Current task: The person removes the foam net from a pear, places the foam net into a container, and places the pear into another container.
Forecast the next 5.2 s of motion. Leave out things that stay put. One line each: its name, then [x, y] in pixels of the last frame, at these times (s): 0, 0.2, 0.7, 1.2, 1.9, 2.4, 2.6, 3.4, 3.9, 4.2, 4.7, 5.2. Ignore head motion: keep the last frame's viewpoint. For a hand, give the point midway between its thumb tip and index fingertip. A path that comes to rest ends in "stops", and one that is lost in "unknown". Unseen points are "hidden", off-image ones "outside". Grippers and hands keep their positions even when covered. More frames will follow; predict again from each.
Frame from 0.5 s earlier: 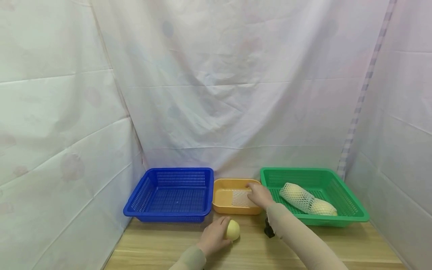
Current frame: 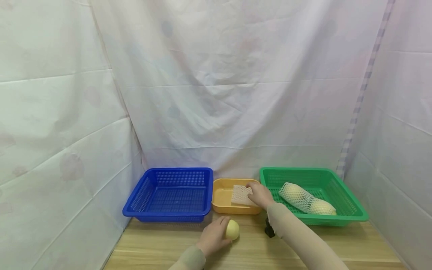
right hand: [247, 192] [247, 192] [253, 188] [269, 185] [274, 201] [269, 211] [268, 213] [271, 218] stops

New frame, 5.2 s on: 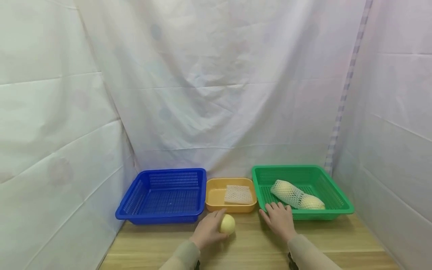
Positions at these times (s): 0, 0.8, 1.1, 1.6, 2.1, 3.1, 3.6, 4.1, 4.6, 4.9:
bare yellow pear: [227, 224] [227, 215] [223, 209] [215, 202] [204, 195] [191, 188] [190, 190] [190, 193] [191, 196] [191, 198]
left hand: [227, 224] [226, 215] [223, 210] [215, 203] [204, 196] [191, 191] [191, 193] [191, 196] [192, 200] [192, 201]

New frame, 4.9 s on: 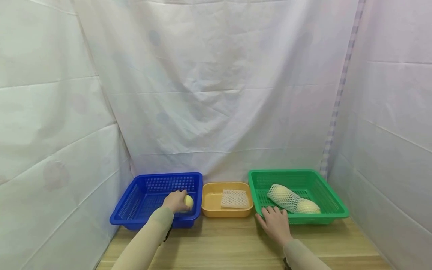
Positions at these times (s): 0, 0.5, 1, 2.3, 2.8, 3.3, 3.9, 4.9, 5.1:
left hand: [188, 205] [187, 208] [186, 211] [189, 209] [190, 209] [191, 201] [197, 210] [196, 221] [197, 221]

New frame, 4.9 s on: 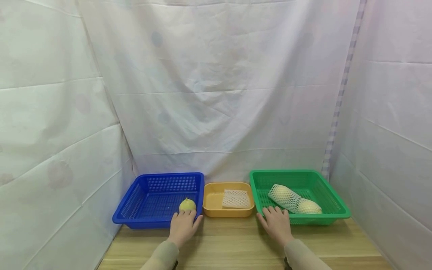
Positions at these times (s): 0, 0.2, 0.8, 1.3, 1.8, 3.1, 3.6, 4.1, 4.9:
right hand: [261, 218] [261, 217] [262, 214] [276, 200] [296, 194] [306, 208] [306, 207] unknown

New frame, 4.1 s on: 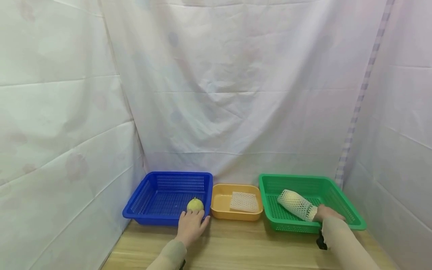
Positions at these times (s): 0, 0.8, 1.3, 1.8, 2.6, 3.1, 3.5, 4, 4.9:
pear wrapped in white foam net: [319, 214] [319, 214] [320, 212] [319, 209] [318, 204] [318, 200] [317, 199] [314, 196] [300, 192]

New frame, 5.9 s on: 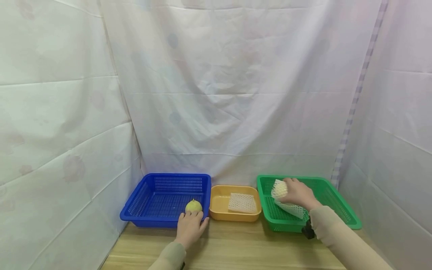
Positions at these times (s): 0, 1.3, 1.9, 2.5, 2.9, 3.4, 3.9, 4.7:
pear wrapped in white foam net: [283, 191] [265, 192] [255, 199] [245, 209] [240, 219] [239, 226] [241, 232] [240, 233]
right hand: [281, 191] [262, 194] [252, 200] [242, 212] [237, 220] [237, 228] [237, 235] [237, 236]

